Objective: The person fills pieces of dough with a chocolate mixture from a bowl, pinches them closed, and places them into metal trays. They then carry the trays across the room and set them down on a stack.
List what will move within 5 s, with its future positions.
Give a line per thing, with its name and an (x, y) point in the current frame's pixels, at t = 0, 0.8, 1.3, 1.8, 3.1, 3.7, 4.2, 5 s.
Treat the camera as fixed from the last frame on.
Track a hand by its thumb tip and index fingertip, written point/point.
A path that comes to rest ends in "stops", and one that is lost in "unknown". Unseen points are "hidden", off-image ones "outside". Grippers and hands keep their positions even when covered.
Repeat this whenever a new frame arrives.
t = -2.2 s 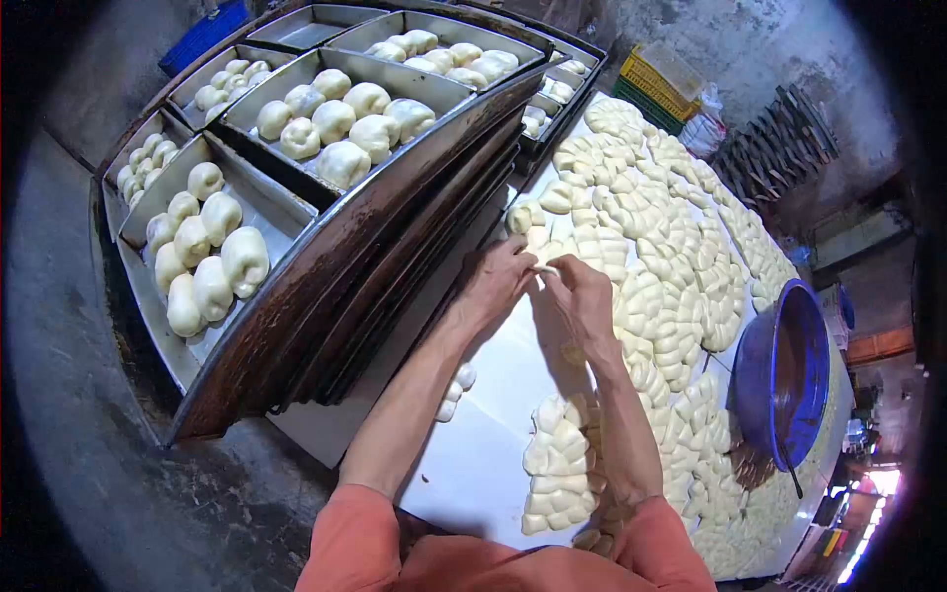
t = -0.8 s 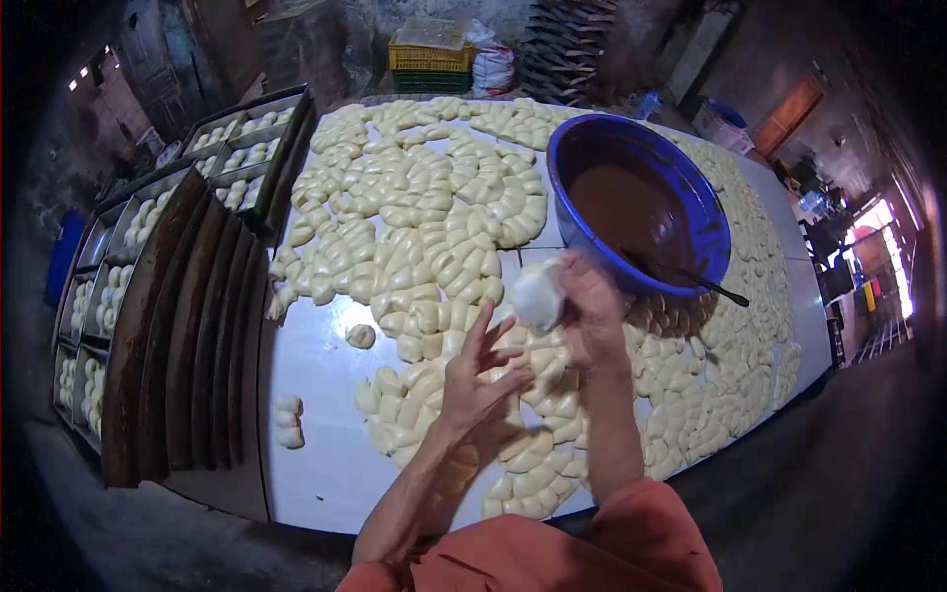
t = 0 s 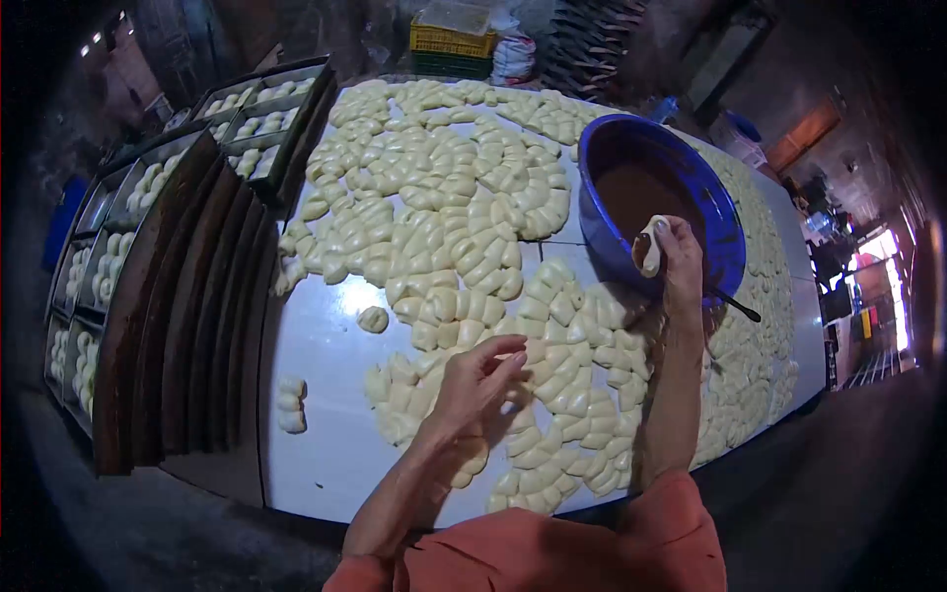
pale dough piece: (651, 246) (364, 363) (344, 391) (341, 429) (330, 414) stops
pale dough piece: hidden hidden hidden hidden (345, 303) (360, 340) (428, 373) (634, 238)
left hand: (521, 359)/(522, 340) (351, 371)/(354, 358) (332, 400)/(338, 384) (318, 425)/(326, 419) (326, 284)/(331, 268) (351, 350)/(347, 320) (446, 393)/(416, 319) (479, 373)/(479, 349)
right hand: (655, 225)/(649, 225) (366, 380)/(363, 368) (344, 406)/(344, 382) (335, 418)/(340, 412) (342, 292)/(339, 294) (356, 348)/(352, 327) (432, 369)/(430, 348) (629, 236)/(628, 240)

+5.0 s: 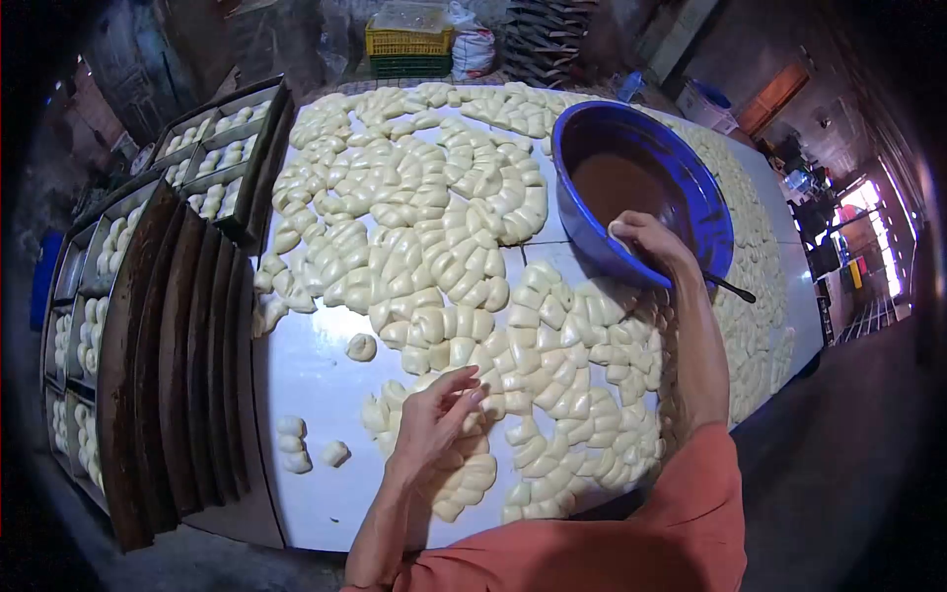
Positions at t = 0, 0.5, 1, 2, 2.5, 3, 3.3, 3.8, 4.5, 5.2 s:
pale dough piece: (618, 231) (487, 344) (344, 405) (350, 452) (322, 436) (332, 444) stops
pale dough piece: hidden hidden hidden hidden hidden hidden hidden (256, 320) (311, 333) (315, 341)
left hand: (476, 396)/(472, 370) (447, 372)/(468, 356) (326, 433)/(328, 414) (325, 456)/(339, 448) (335, 480)/(327, 458) (322, 493)/(315, 474) (284, 501)/(273, 485) (248, 397)/(238, 375) (296, 348)/(282, 308) (302, 357)/(305, 349)
right hand: (613, 230)/(612, 234) (494, 312)/(483, 310) (341, 439)/(332, 414) (333, 456)/(336, 444) (314, 445)/(312, 434) (316, 467)/(308, 442) (312, 477)/(295, 455) (264, 328)/(262, 307) (317, 345)/(314, 304) (302, 355)/(307, 343)

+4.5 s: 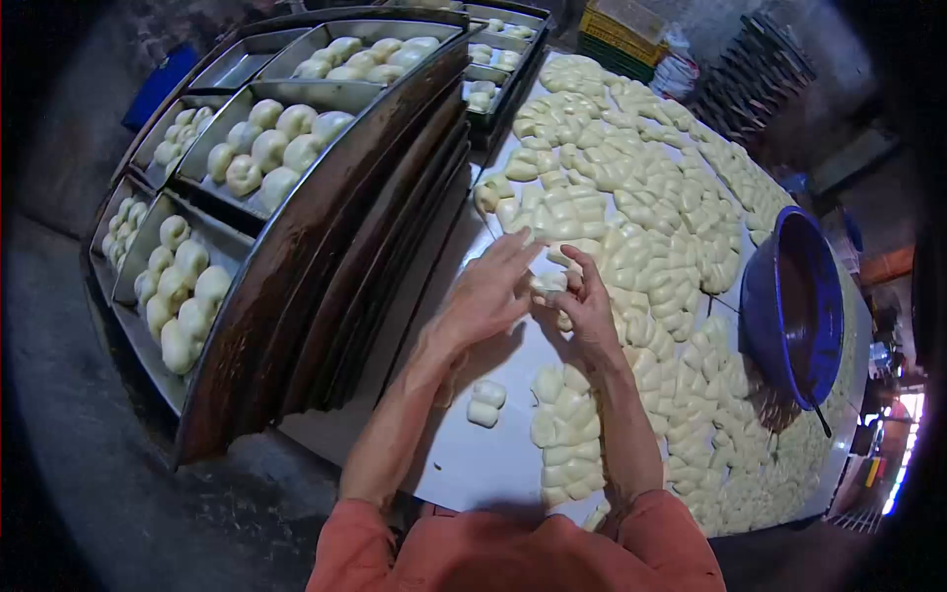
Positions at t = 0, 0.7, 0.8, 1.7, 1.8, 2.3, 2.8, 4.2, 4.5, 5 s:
pale dough piece: (552, 283) (544, 290) (548, 295) (607, 362) (635, 388) (803, 359) (789, 339) (558, 395) (549, 416) (513, 394)
left hand: (530, 290)/(537, 243) (514, 297)/(520, 291) (515, 298)/(519, 298) (604, 374)/(586, 335) (654, 402)/(634, 338) (690, 444)/(693, 397) (673, 430)/(671, 403) (556, 403)/(558, 390) (545, 416)/(552, 401) (471, 405)/(462, 379)
right hand: (552, 297)/(560, 255) (532, 299)/(534, 288) (537, 304)/(540, 295) (617, 379)/(625, 361) (636, 398)/(644, 377) (819, 353)/(814, 348) (787, 331)/(783, 332) (562, 413)/(561, 391) (552, 410)/(557, 397) (521, 407)/(524, 382)

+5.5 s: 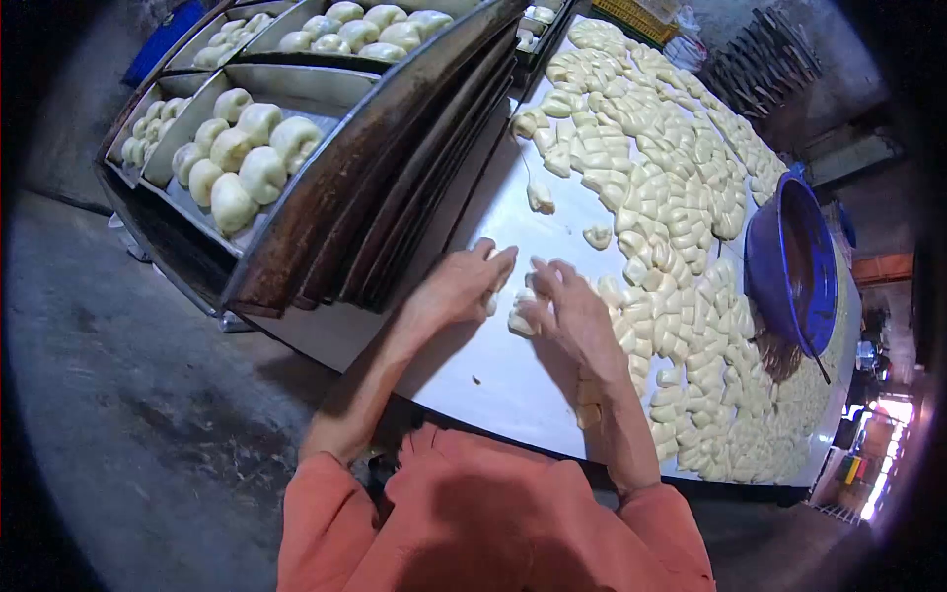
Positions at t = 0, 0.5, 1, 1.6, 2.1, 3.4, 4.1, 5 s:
row of three dough buns: (490, 290) (492, 324) (83, 170) outside outside hidden hidden hidden
pale dough piece: (522, 323) (541, 316) outside outside outside hidden hidden hidden
pale dough piece: (527, 302) (545, 306) outside outside outside hidden hidden hidden
pale dough piece: (533, 281) (518, 161) outside outside outside hidden hidden hidden
pale dough piece: (540, 198) (540, 198) (540, 198) hidden hidden (587, 298) (676, 338) (779, 283)
left hand: (485, 305)/(511, 256) (489, 347)/(499, 310) (55, 244)/(81, 106) (270, 4)/outside (262, 7)/outside (580, 356)/(559, 290) (707, 363)/(685, 284) (662, 328)/(656, 314)
right hand: (529, 305)/(539, 264) (539, 334)/(540, 303) outside outside outside (604, 300)/(592, 276) (685, 342)/(684, 317) (774, 283)/(773, 285)

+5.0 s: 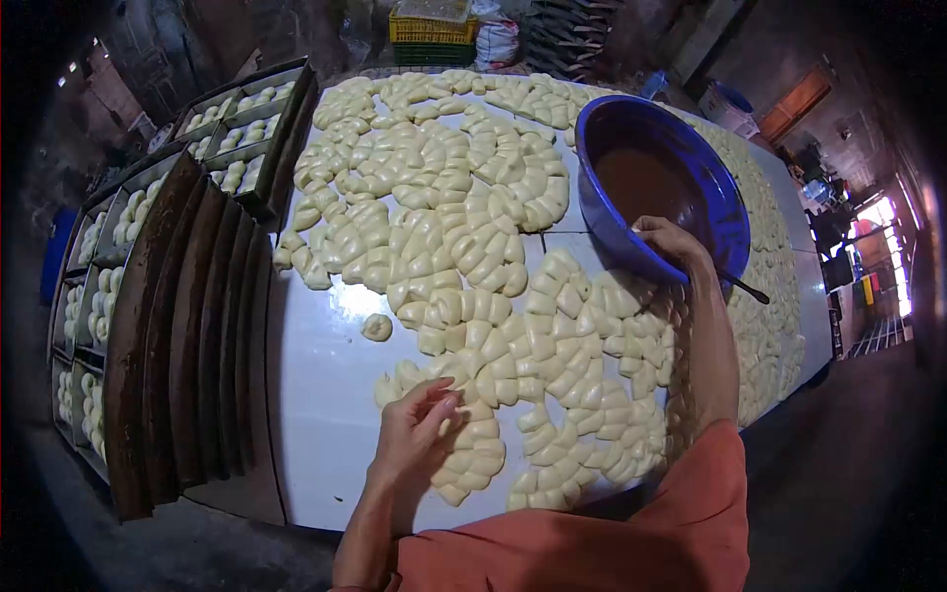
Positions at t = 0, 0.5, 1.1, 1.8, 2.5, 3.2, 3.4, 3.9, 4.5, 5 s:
pale dough piece: (639, 232) (630, 222) (455, 346) (362, 408) (361, 423) (344, 427) (336, 425) stops
pale dough piece: hidden hidden hidden hidden hidden (290, 286) (296, 260) (335, 350) (342, 340) (360, 346)
small dough scrap: hidden hidden hidden hidden hidden hidden hidden (330, 320) (346, 342) (341, 337)
left hand: (452, 402)/(452, 383) (455, 403)/(456, 385) (418, 363)/(438, 363) (335, 395)/(340, 389) (350, 432)/(353, 418) (329, 442)/(318, 421) (322, 441)/(300, 414) (332, 388)/(316, 352) (346, 358)/(336, 335) (331, 353)/(326, 326)
right hand: (630, 238)/(631, 240) (623, 224)/(624, 225) (457, 329)/(450, 315) (357, 431)/(350, 403) (336, 406)/(354, 417) (308, 338)/(313, 318) (302, 285)/(304, 268) (362, 347)/(356, 333) (354, 334)/(353, 325) (367, 339)/(366, 323)

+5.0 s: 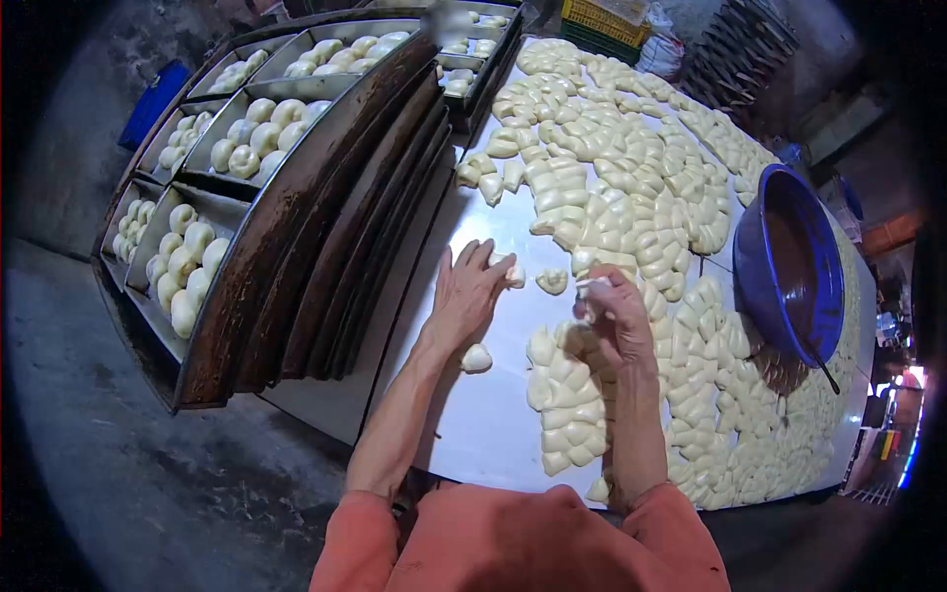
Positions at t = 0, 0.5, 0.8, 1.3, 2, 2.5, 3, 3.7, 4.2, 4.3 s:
pale dough piece: (590, 293) (604, 319) (665, 352) (799, 279) (778, 287) (564, 313) (520, 335) (517, 350) (464, 344) (463, 339)
left hand: (503, 287)/(508, 259) (583, 331)/(576, 303) (683, 376)/(660, 279) (664, 353)/(660, 316) (686, 337)/(685, 328) (538, 300)/(547, 297) (512, 301)/(518, 301) (523, 354)/(524, 338) (431, 321)/(427, 306) (454, 346)/(449, 327)
right hand: (592, 289)/(586, 273) (605, 320)/(610, 306) (662, 347)/(657, 320) (803, 268)/(799, 269) (788, 264)/(783, 263) (556, 339)/(573, 287) (528, 338)/(523, 316) (521, 326)/(528, 325) (486, 338)/(482, 326) (489, 329)/(487, 316)

